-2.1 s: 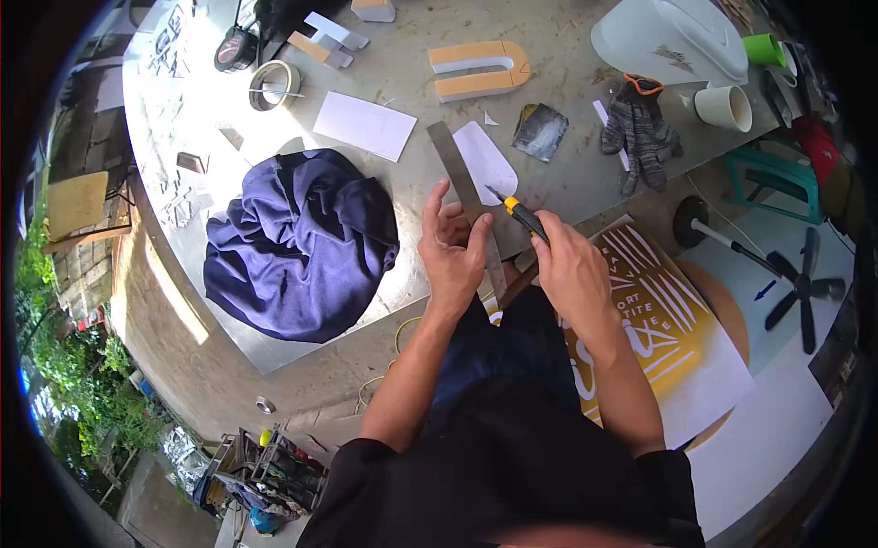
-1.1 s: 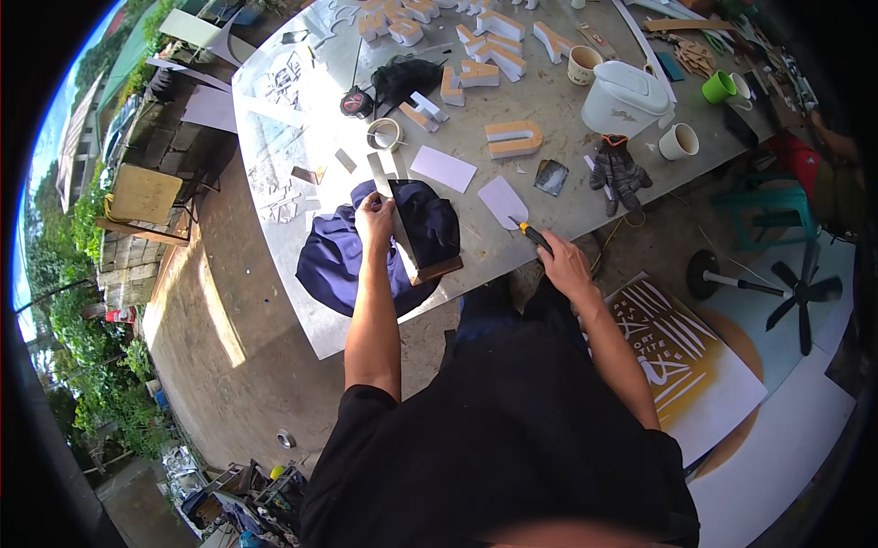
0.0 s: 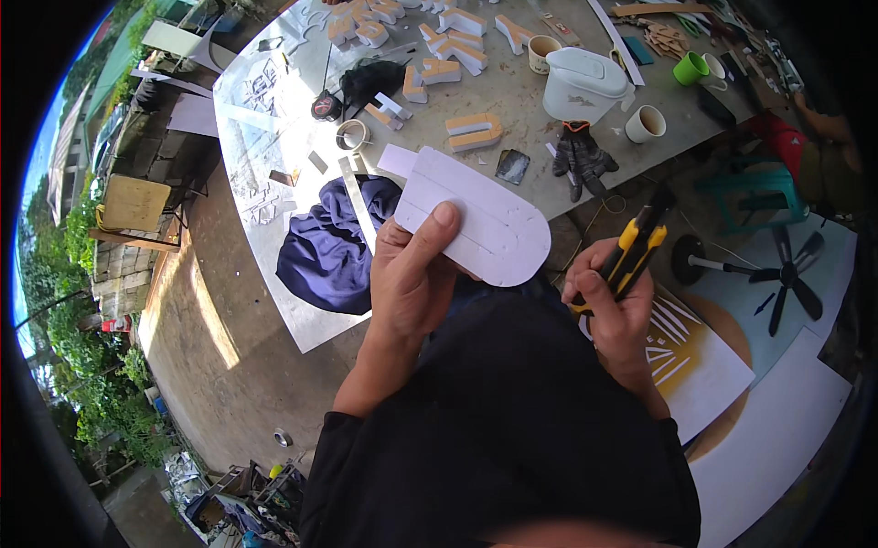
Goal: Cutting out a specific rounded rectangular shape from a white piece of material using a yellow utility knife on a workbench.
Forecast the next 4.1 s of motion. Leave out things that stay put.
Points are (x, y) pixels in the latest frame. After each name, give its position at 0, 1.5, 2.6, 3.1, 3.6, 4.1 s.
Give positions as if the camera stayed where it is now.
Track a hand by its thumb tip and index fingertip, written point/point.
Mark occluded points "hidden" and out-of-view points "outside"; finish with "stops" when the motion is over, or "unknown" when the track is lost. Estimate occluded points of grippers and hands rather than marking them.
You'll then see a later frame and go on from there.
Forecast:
yellow and black utility knife: (631, 249) (740, 257) (726, 251) (694, 230) (610, 219) (580, 246)
white board piece with one rounded end: (472, 218) (571, 272) (566, 274) (553, 264) (473, 243) (477, 214)
left hand: (439, 204)/(465, 192) (621, 287)/(632, 268) (611, 294)/(608, 270) (586, 267)/(552, 217) (483, 237)/(457, 223) (477, 211)/(458, 200)
right hand: (580, 275)/(589, 269) (688, 322)/(702, 276) (684, 300)/(692, 265) (650, 276)/(661, 243) (605, 225)/(598, 231) (574, 252)/(571, 246)

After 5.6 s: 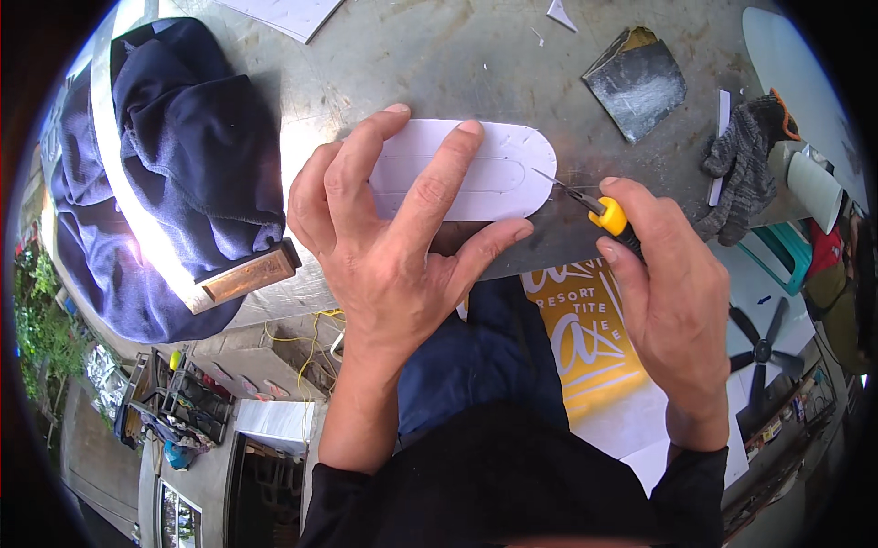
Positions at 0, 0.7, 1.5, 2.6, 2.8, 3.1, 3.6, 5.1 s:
yellow and black utility knife: (621, 229) (618, 218) (597, 216) (594, 209) (600, 209) (591, 209) (589, 206) (609, 211)
white board piece with one rounded end: (461, 170) (470, 174) (473, 176) (471, 173) (483, 174) (472, 174) (467, 171) (456, 163)
left hand: (514, 234)/(460, 134) (511, 240)/(466, 139) (511, 248)/(468, 142) (512, 232)/(483, 138) (504, 214)/(467, 129) (520, 238)/(465, 126) (516, 233)/(477, 138) (499, 230)/(483, 138)
right hand: (611, 244)/(611, 183) (644, 254)/(611, 159) (630, 251)/(595, 162) (629, 234)/(582, 145) (633, 229)/(588, 146) (624, 222)/(582, 148) (622, 221)/(580, 146) (651, 241)/(604, 155)

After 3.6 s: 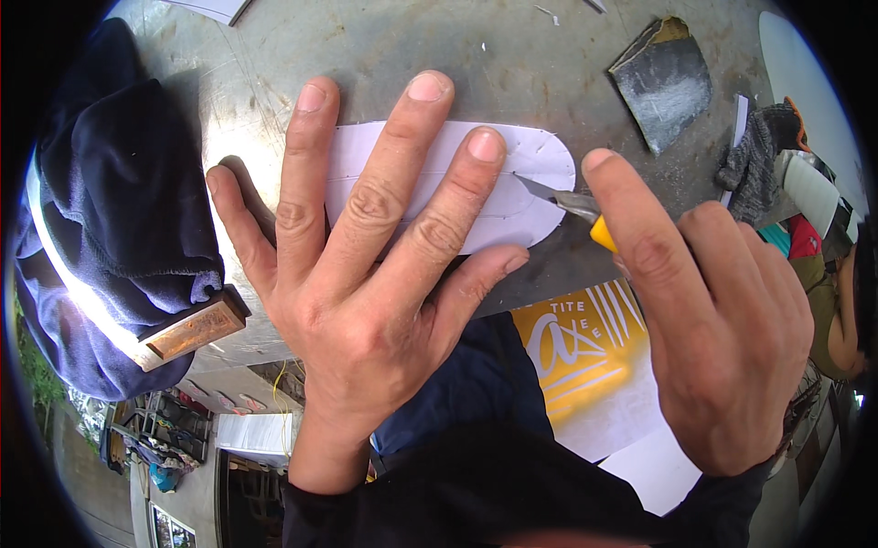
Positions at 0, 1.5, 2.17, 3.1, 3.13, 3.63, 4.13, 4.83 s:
yellow and black utility knife: (606, 236) (624, 238) (666, 245) (659, 236) (658, 236) (660, 238) (656, 238) (653, 237)
left hand: (509, 259)/(463, 145) (490, 258)/(474, 148) (515, 258)/(467, 130) stops
right hand: (640, 250)/(601, 162) (665, 268)/(628, 174) (664, 282)/(607, 192) (665, 284)/(606, 190) (664, 285)/(605, 191) (662, 290)/(604, 195) (663, 290)/(602, 195) (654, 289)/(596, 190)

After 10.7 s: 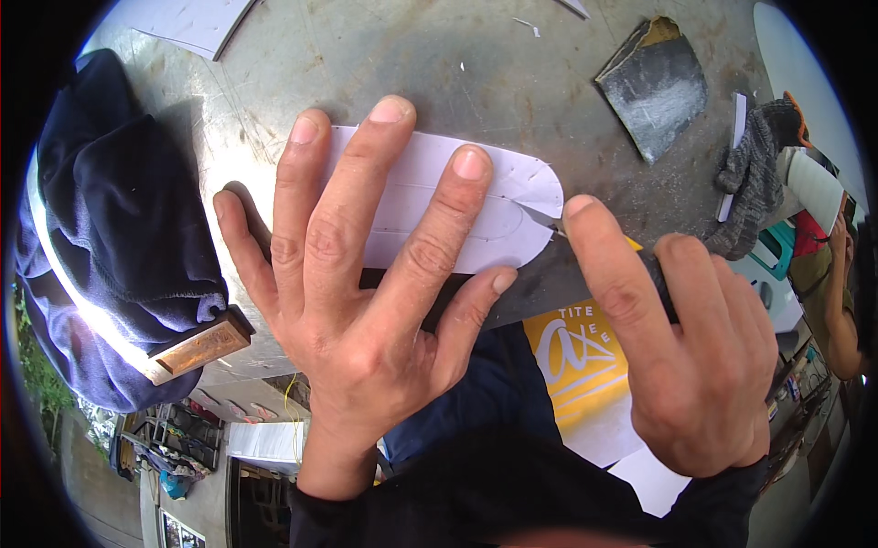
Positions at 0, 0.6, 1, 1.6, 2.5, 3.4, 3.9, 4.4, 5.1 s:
yellow and black utility knife: (646, 256) (648, 250) (646, 249) (651, 251) (649, 252) (631, 282) (628, 295) stops
white board piece with one rounded end: (439, 200) (445, 206) (444, 209) stops
left hand: (503, 274)/(461, 165) (488, 276)/(472, 171) (488, 278)/(468, 179) (483, 280)/(461, 177) (481, 283)/(453, 178) (475, 271)/(463, 175) stops
right hand: (639, 306)/(600, 211) (641, 303)/(589, 207) (638, 300)/(588, 205) (639, 294)/(594, 202) (637, 300)/(592, 207) (613, 322)/(590, 218) (605, 320)/(591, 223) (598, 324)/(584, 225) (596, 331)/(594, 233)

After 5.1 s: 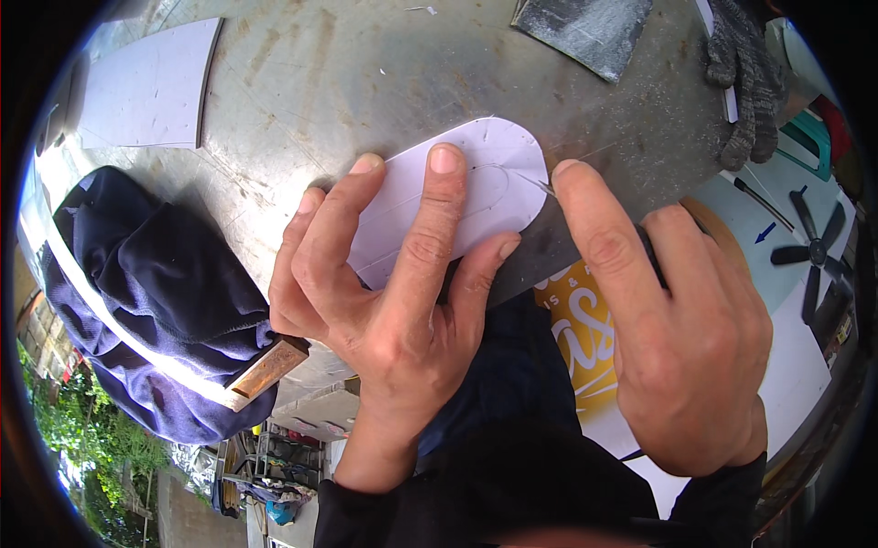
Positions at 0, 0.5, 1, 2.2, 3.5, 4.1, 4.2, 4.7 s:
left hand: (489, 244)/(440, 157) (503, 255)/(445, 165) (493, 251)/(453, 166) (501, 252)/(438, 165) stops
right hand: (625, 274)/(587, 175) (620, 279)/(575, 180) (616, 279)/(571, 182) (620, 270)/(561, 177) (617, 266)/(565, 174) (617, 265)/(569, 175) (620, 267)/(577, 184) (625, 277)/(581, 191)

